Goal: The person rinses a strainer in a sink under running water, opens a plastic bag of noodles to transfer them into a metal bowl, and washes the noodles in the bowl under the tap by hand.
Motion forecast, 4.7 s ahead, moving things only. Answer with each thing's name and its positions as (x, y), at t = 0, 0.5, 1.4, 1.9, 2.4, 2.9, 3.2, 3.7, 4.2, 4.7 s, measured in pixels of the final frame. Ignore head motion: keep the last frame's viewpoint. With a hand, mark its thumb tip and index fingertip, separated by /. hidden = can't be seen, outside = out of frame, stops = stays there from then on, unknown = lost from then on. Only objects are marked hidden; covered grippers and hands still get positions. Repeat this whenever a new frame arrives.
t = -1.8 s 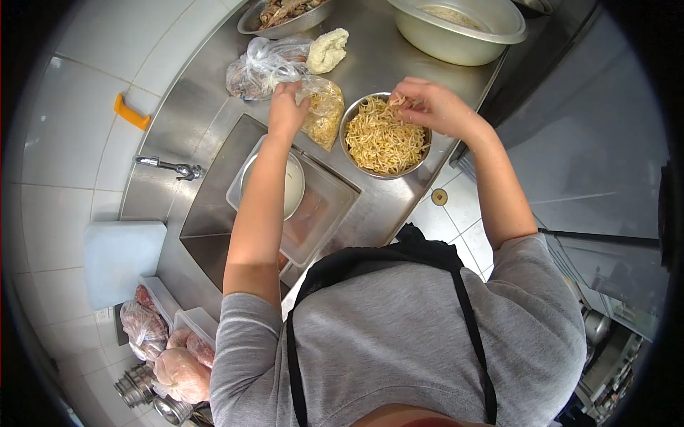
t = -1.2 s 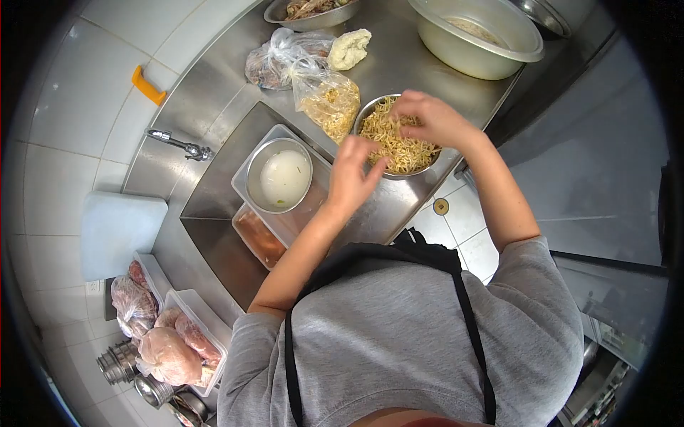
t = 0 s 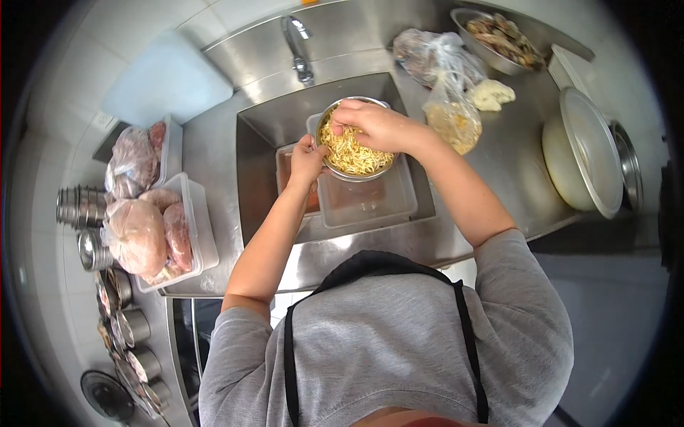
steel pot of bean sprouts: (356, 141) (318, 140) (344, 124) (344, 125) (363, 132) (362, 131) (350, 131) (359, 135) (353, 129) (358, 131)
chrome faucet lever: (303, 79) (289, 81) stops
left hand: (328, 149)/(323, 148) (303, 153)/(295, 155) (327, 133)/(319, 134) (322, 133)/(312, 131) (358, 128)/(342, 108) (360, 126)/(365, 111) (368, 136)/(363, 115) (362, 141)/(363, 121) (372, 136)/(370, 121) (347, 125)/(340, 109)
right hand: (349, 138)/(342, 129) (279, 98)/(274, 86) (326, 134)/(326, 122) (368, 112)/(376, 115) (388, 125)/(390, 128) (387, 127)/(391, 131) (375, 127)/(378, 130) (381, 130)/(386, 134) stops

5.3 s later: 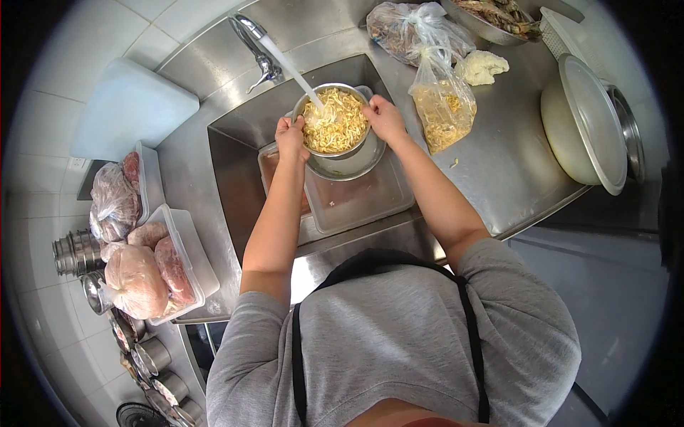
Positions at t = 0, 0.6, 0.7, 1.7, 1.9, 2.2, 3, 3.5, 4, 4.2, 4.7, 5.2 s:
steel pot of bean sprouts: (332, 122) (330, 124) (331, 125) (260, 190) (245, 215) (240, 226) (231, 238) (225, 240) (223, 238) (225, 235) (286, 153) (323, 118)
left hand: (300, 115)/(294, 121) (297, 116)/(291, 124) (297, 118)/(291, 125) (230, 185)/(225, 195) (215, 210)/(211, 222) (213, 215)/(210, 229) (224, 234)/(225, 219) (230, 233)/(233, 222) (249, 228)/(243, 220) (250, 226)/(246, 218) (253, 152)/(245, 162) (289, 112)/(281, 120)
right hand: (361, 108)/(370, 111) (365, 102)/(361, 107) (365, 102)/(361, 106) (246, 204)/(246, 162) (232, 230)/(230, 190) (228, 234)/(230, 197) (229, 242)/(239, 210) (225, 243)/(241, 209) (230, 236)/(232, 215) (227, 238)/(231, 208) (270, 161)/(263, 130) (301, 84)/(304, 81)

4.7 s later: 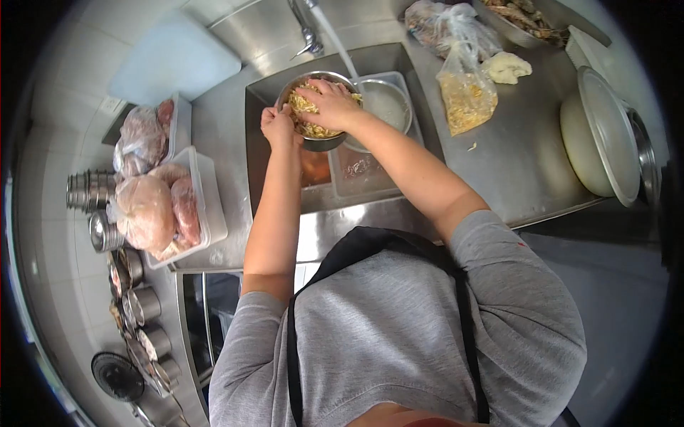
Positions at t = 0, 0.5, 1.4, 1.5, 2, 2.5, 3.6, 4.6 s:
steel pot of bean sprouts: (318, 109) (356, 90) (372, 87) (372, 87) (362, 92) (364, 98) (356, 93) (372, 108)
left hand: (288, 104)/(279, 111) (326, 78)/(318, 84) (338, 75)/(333, 79) (339, 76)/(333, 81) (331, 84)/(324, 88) (336, 89)/(328, 93) (328, 86)/(320, 90) (380, 118)/(379, 91)
right hand: (303, 113)/(301, 85) (341, 53)/(344, 53) (357, 93)/(344, 82) (355, 89)/(343, 81) (375, 82)/(368, 73) (357, 72)/(346, 68) (382, 88)/(385, 91) (394, 103)/(397, 108)

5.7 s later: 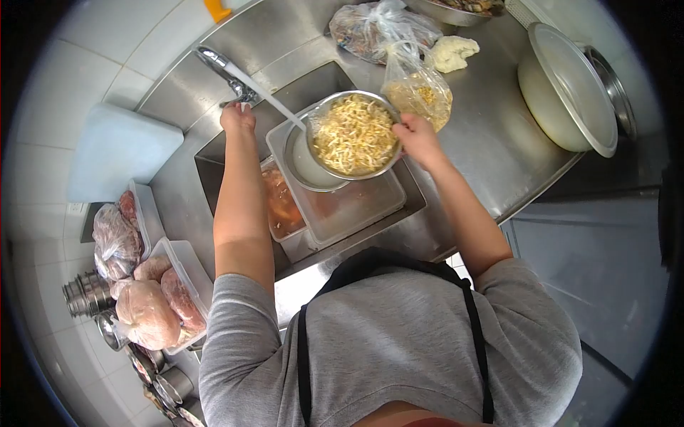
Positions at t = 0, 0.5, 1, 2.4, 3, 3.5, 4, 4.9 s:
steel pot of bean sprouts: (354, 136) (483, 158) (489, 153) stops
clear plastic bag of bean sprouts: (419, 93) (419, 93) (454, 110) (315, 151) (347, 223) (347, 213) (346, 221) (281, 261)
left hand: (231, 103)/(231, 100) (382, 73)/(360, 76) (448, 64)/(452, 58) (275, 143)/(284, 143) (329, 219)/(339, 213) (340, 220)/(345, 208) (331, 205)/(331, 199) (255, 251)/(252, 247)
right hand: (394, 127)/(391, 129) (519, 164)/(520, 172) (474, 82)/(481, 40) (306, 171)/(301, 182) (345, 219)/(331, 206) (353, 221)/(350, 204) (335, 216)/(337, 204) (260, 255)/(263, 246)

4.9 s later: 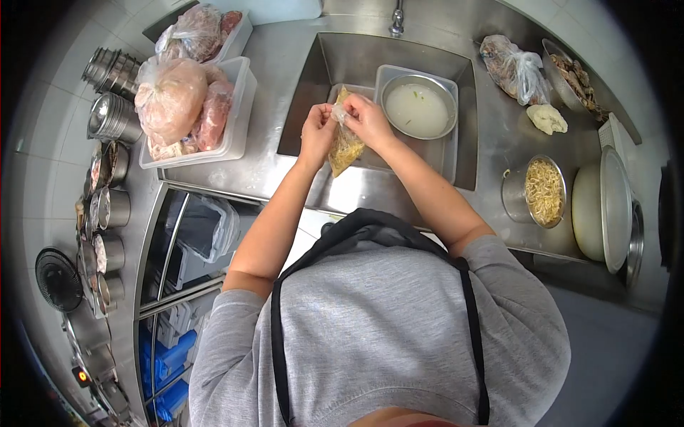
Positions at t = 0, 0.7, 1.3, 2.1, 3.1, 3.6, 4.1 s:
steel pot of bean sprouts: (537, 192) (537, 192) (537, 192) (523, 164) (337, 102) (319, 93) (317, 82)
clear plastic bag of bean sprouts: (344, 140) (185, 243) hidden hidden hidden hidden hidden
left hand: (337, 113)/(335, 109) (175, 242)/(177, 229) (229, 210)/(226, 217) (504, 132)/(482, 129) (307, 103)/(320, 98) (284, 96)/(298, 87) (281, 88)/(290, 65)
right hand: (341, 117)/(349, 112) (280, 149)/(283, 142) (550, 187)/(556, 190) (550, 170)/(548, 167) (329, 128)/(312, 97) (298, 123)/(283, 92) (296, 110)/(280, 82)

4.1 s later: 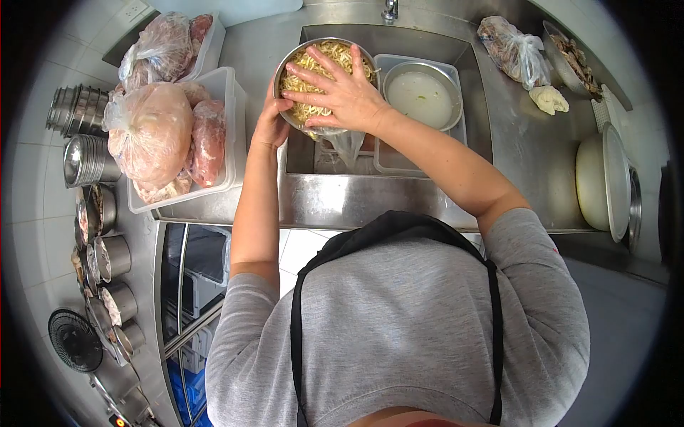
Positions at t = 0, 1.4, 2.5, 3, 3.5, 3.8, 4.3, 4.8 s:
steel pot of bean sprouts: (325, 89) (308, 51) (315, 55) (368, 83) (398, 65) (425, 69) (445, 79) (442, 80)
left hand: (287, 103)/(289, 71) (261, 89)/(242, 20) (271, 85)/(246, 21) (345, 81)/(353, 85) (379, 57)/(381, 62) (410, 61)/(410, 67) (429, 72)/(425, 69) (425, 74)/(420, 69)
right hand: (310, 128)/(286, 97) (289, 102)/(261, 75) (295, 106)/(272, 79) (391, 8)/outside (375, 29)/(373, 28) (412, 68)/(411, 53) (432, 83)/(428, 60) (446, 69)/(436, 51)

